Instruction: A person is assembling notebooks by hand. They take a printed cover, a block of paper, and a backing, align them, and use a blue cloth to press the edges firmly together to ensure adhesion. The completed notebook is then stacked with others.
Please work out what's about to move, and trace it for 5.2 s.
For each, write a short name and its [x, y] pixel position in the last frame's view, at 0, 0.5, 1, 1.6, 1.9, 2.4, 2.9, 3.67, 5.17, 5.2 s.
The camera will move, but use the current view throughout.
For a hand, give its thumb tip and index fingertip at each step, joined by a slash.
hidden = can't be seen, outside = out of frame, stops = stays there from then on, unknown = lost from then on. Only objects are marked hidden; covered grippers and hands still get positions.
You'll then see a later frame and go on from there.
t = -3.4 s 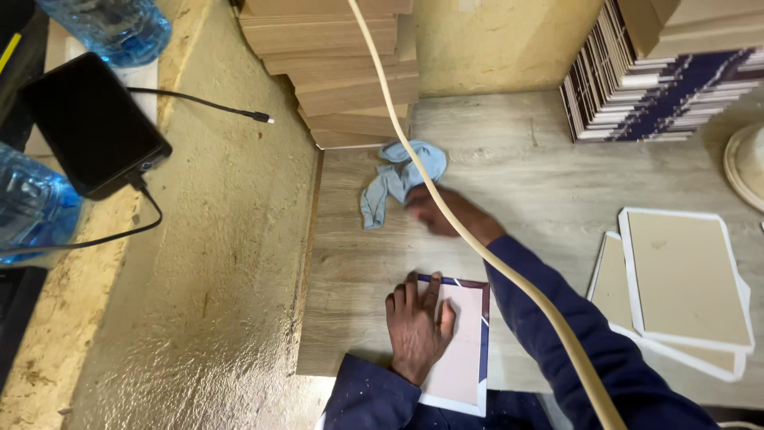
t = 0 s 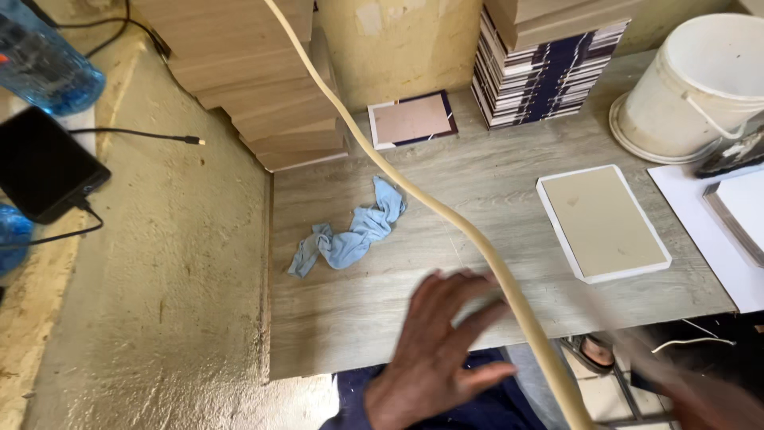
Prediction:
light blue cloth: [352, 236] [352, 236] [352, 236] [352, 236] [352, 236] [387, 203] [394, 234] [338, 221] stops
printed cover with stained beige board: [627, 340] [428, 355] [418, 301] [415, 303] [415, 306] [418, 300] [419, 302] [426, 331] [434, 321] [434, 321]
left hand: [520, 377]/[510, 310] [384, 341]/[371, 314] [373, 279]/[368, 265] [407, 288]/[396, 267] [396, 295]/[393, 267] [396, 297]/[391, 272] [399, 293]/[395, 283] [450, 362]/[443, 348] [412, 323]/[405, 303] [412, 322]/[405, 302]
right hand: [611, 425]/[608, 400] [463, 319]/[458, 313] [398, 287]/[413, 258] [410, 290]/[407, 270] [415, 295]/[419, 274] [414, 204]/[405, 209] [411, 274]/[412, 282] [433, 282]/[437, 289] [417, 316]/[413, 301] [417, 319]/[414, 301]

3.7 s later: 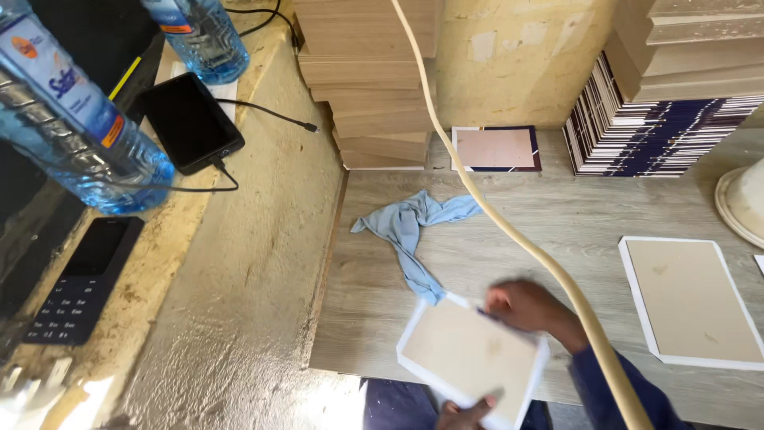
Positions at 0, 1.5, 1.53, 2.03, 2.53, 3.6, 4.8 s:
light blue cloth: [408, 227] [408, 227] [408, 227] [408, 227] [446, 257] [430, 229] [430, 229]
printed cover with stained beige board: [472, 358] [485, 350] [485, 350] [481, 351] [487, 353] [487, 381] [481, 369]
left hand: [494, 397]/[486, 380] [463, 346]/[459, 324] [464, 345]/[460, 324] [469, 349]/[463, 309] [467, 350]/[464, 312] [472, 391]/[442, 416] [443, 319]/[446, 315]
right hand: [492, 310]/[494, 318] [469, 341]/[467, 325] [469, 344]/[468, 325] [478, 348]/[506, 325] [512, 312]/[515, 319] [488, 335]/[492, 336] [528, 323]/[522, 326]

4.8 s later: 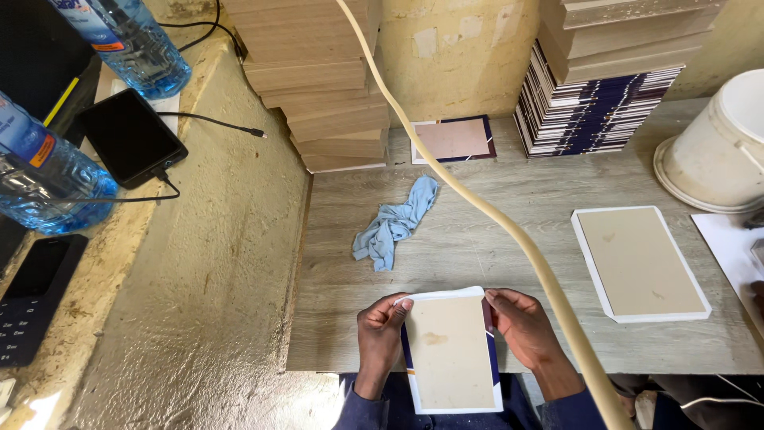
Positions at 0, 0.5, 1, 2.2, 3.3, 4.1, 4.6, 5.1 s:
light blue cloth: [394, 223] [394, 223] [394, 223] [433, 237] [388, 200] stops
printed cover with stained beige board: [450, 351] [453, 345] [460, 362] [449, 342] [466, 357] [441, 344] [436, 349] [452, 351]
left hand: [410, 307]/[414, 304] [404, 304]/[407, 297] [412, 321]/[418, 317] [431, 318]/[426, 290] [515, 410]/[510, 412] [400, 321]/[396, 345] [394, 318]/[396, 311] [405, 326]/[413, 312]
right hand: [491, 302]/[486, 306] [489, 294]/[485, 305] [495, 310]/[494, 318] [451, 292]/[459, 291] [446, 314]/[471, 311] [471, 296]/[462, 287] [474, 299]/[466, 288] [488, 292]/[491, 307]

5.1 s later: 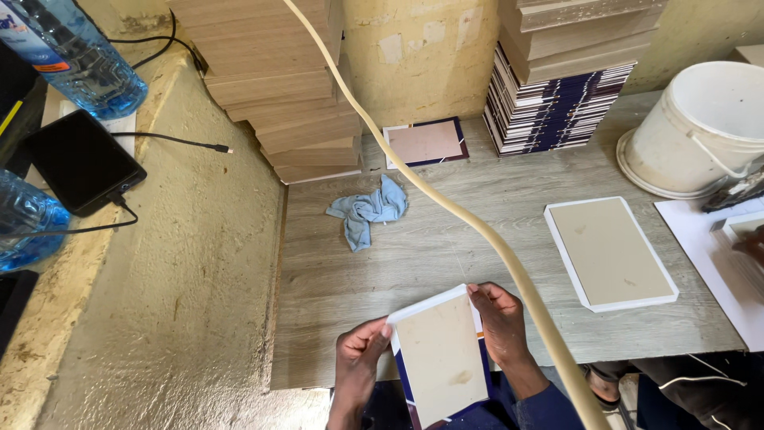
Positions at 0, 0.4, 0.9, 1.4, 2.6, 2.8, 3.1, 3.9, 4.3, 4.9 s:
light blue cloth: [368, 209] [368, 209] [368, 209] [368, 209] [364, 266] [351, 252] stops
printed cover with stained beige board: [439, 357] [443, 343] [428, 337] [423, 336] [426, 345] [424, 349] [447, 355] [427, 146] [426, 139] [423, 145]
left hand: [391, 336]/[399, 321] [391, 313]/[404, 310] [385, 287]/[391, 280] [407, 316]/[397, 278] [411, 320]/[404, 304] [399, 327]/[407, 316] [412, 338]/[412, 323] [382, 322]/[386, 317] stops
right hand: [472, 295]/[475, 310] [487, 296]/[485, 296] [452, 281]/[446, 278] [431, 315]/[438, 294] [404, 282]/[398, 293] [366, 290]/[354, 266] [490, 384]/[474, 401] [431, 178]/[409, 161] [435, 170]/[415, 154] [434, 180]/[412, 165]

